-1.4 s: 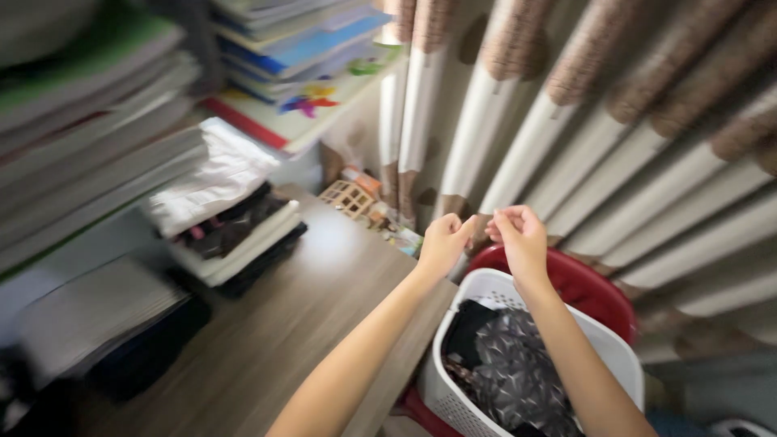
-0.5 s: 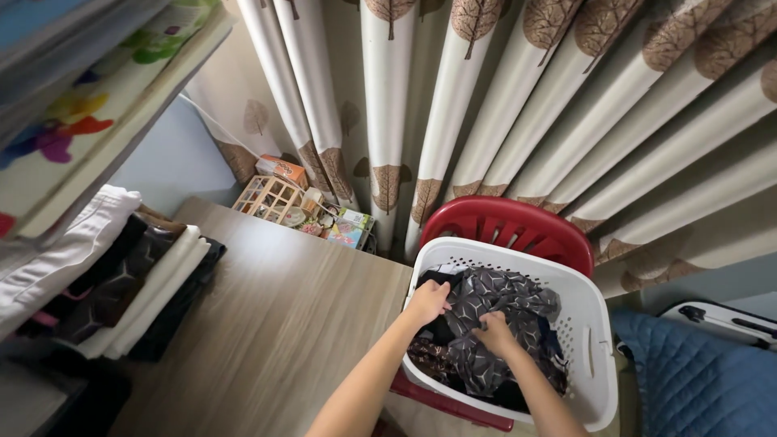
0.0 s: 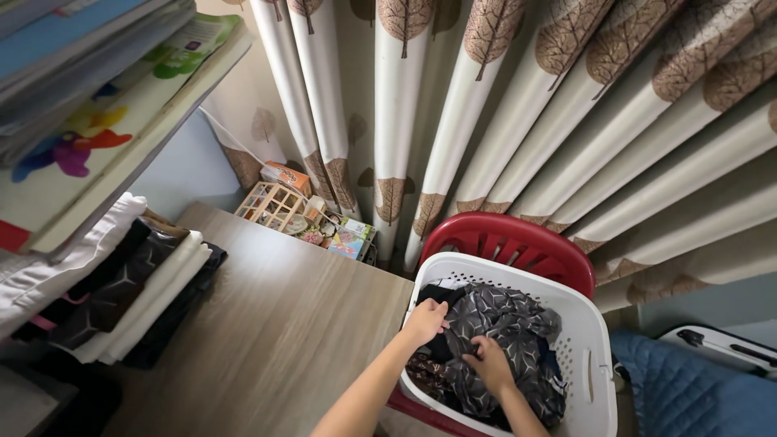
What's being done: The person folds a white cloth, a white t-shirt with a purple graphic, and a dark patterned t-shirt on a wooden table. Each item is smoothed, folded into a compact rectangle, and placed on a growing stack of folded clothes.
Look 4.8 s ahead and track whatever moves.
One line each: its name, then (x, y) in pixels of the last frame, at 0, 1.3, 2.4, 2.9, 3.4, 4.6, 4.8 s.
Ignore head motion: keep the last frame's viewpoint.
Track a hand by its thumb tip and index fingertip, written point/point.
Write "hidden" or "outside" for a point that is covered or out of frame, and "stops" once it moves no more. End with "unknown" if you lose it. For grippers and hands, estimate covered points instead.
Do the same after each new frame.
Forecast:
dark patterned t-shirt: (504, 340) (289, 357) outside outside outside outside outside
left hand: (446, 302)/(442, 315) (249, 244)/(236, 221) outside outside outside outside outside
right hand: (464, 355)/(470, 343) (278, 305)/(280, 270) (95, 306)/(104, 326) (55, 430)/(37, 432) (23, 404)/(15, 400) (59, 348)/(90, 351) outside/(26, 387)

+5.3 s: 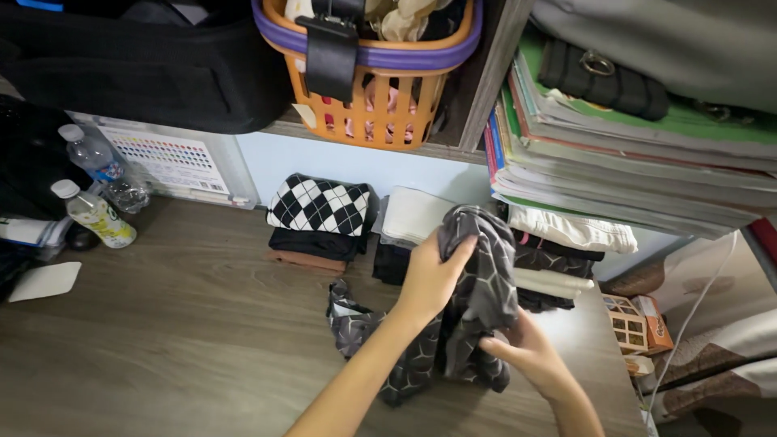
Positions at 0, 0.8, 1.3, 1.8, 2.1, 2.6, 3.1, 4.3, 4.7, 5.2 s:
dark patterned t-shirt: (452, 316) (444, 325) (417, 314) (421, 301) (424, 293) (381, 386) (375, 408) (349, 436) (357, 396) outside
left hand: (472, 238)/(470, 236) (468, 244)/(435, 249) (387, 270)/(351, 263) (358, 211)/(325, 210) (276, 213)/(229, 216) (153, 255)/(189, 248) (314, 304)/(309, 284) (283, 360)/(275, 339) (241, 282)/(229, 290) (154, 365)/(153, 365)
right hand: (479, 342)/(480, 306) (490, 321)/(488, 307) (581, 299)/(572, 277) (591, 323)/(596, 307) (630, 316)/(661, 319) (675, 362)/(657, 316) (472, 352)/(473, 321) (510, 421)/(515, 413) (543, 377)/(551, 368) outside/(599, 405)

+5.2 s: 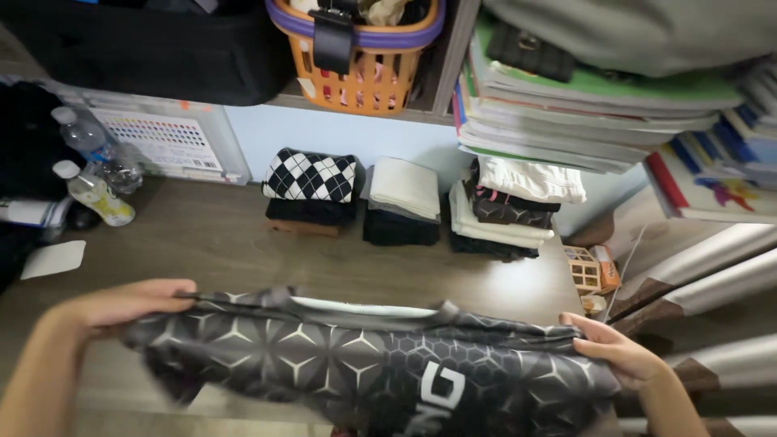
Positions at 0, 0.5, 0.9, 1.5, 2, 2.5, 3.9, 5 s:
dark patterned t-shirt: (382, 370) (393, 379) (263, 404) (348, 375) (325, 351) (361, 402) (367, 344) (388, 343)
left hand: (193, 306)/(191, 307) (182, 305)/(186, 314) (43, 285)/(49, 286) (174, 287)/(177, 293) (153, 254)/(154, 260) (93, 307)/(114, 304) (266, 256)/(263, 240) (329, 296)/(317, 273)
right hand: (574, 345)/(555, 319) (627, 304)/(627, 304) (560, 424)/(569, 429) (590, 322)/(584, 315) (584, 298)/(577, 303) (654, 331)/(636, 305) (522, 281)/(535, 266) (454, 309)/(467, 287)

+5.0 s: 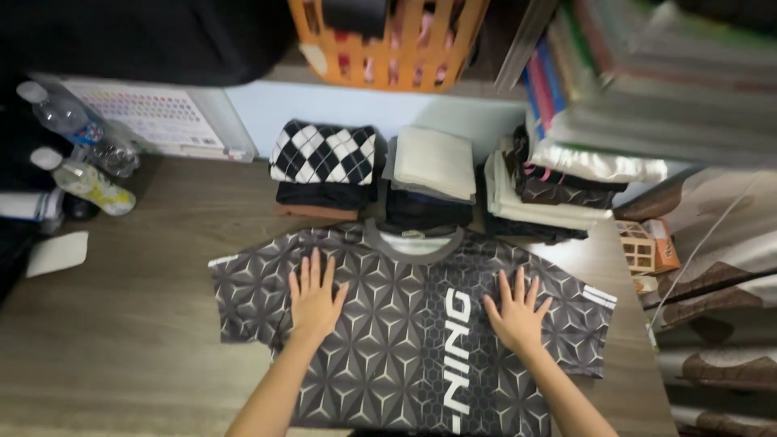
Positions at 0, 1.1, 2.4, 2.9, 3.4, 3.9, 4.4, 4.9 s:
left hand: (346, 286)/(331, 260) (377, 269)/(374, 245) (313, 265)/(267, 247) (257, 271)/(252, 253) (246, 289)/(236, 267) (323, 267)/(307, 244) (324, 264)/(311, 241) (274, 260)/(278, 248)
right hand: (486, 298)/(501, 274) (459, 286)/(471, 258) (505, 288)/(517, 263) (536, 296)/(536, 269) (569, 307)/(573, 282) (500, 277)/(512, 252) (499, 277)/(506, 252) (541, 282)/(551, 258)

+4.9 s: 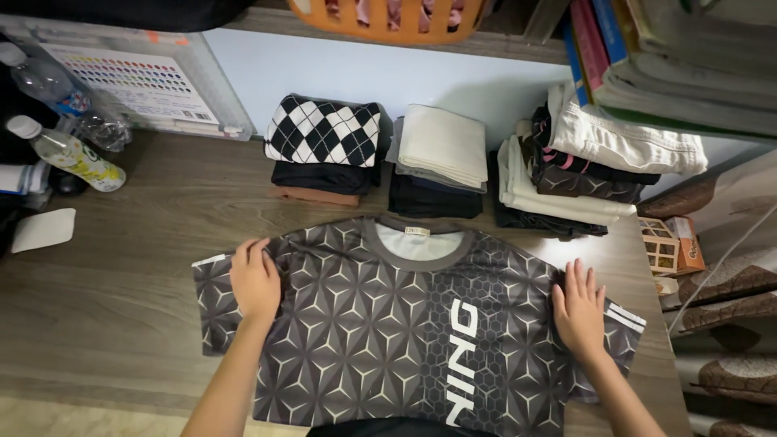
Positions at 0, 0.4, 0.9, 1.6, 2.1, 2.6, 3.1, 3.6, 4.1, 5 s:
left hand: (265, 254)/(269, 241) (281, 262)/(260, 240) (277, 258)/(262, 235) (236, 268)/(203, 259) (285, 237)/(294, 242) (332, 269)/(322, 247) (348, 276)/(320, 246) (346, 275)/(320, 246) (348, 275)/(321, 246) (359, 287)/(356, 261)
right hand: (554, 288)/(566, 262) (541, 295)/(550, 268) (546, 292)/(552, 267) (577, 309)/(590, 286) (578, 309)/(591, 286) (601, 321)/(602, 287) (611, 315)/(641, 329) (594, 293)/(587, 299) (513, 330)/(513, 325) (494, 315)/(497, 287)

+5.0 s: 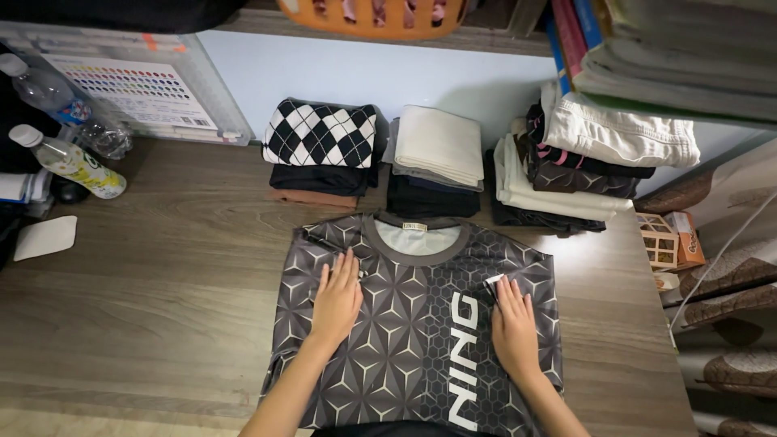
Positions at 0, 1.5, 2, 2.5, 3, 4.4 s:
left hand: (361, 284)/(358, 258) (363, 319)/(353, 304) (359, 336)/(363, 296) (355, 270)/(351, 242) (317, 239)/(304, 230) (305, 285)/(305, 303)
right hand: (496, 308)/(499, 280) (473, 300)/(484, 270) (473, 298)/(485, 268) (492, 289)/(505, 261) (524, 261)/(535, 252) (570, 327)/(555, 327)

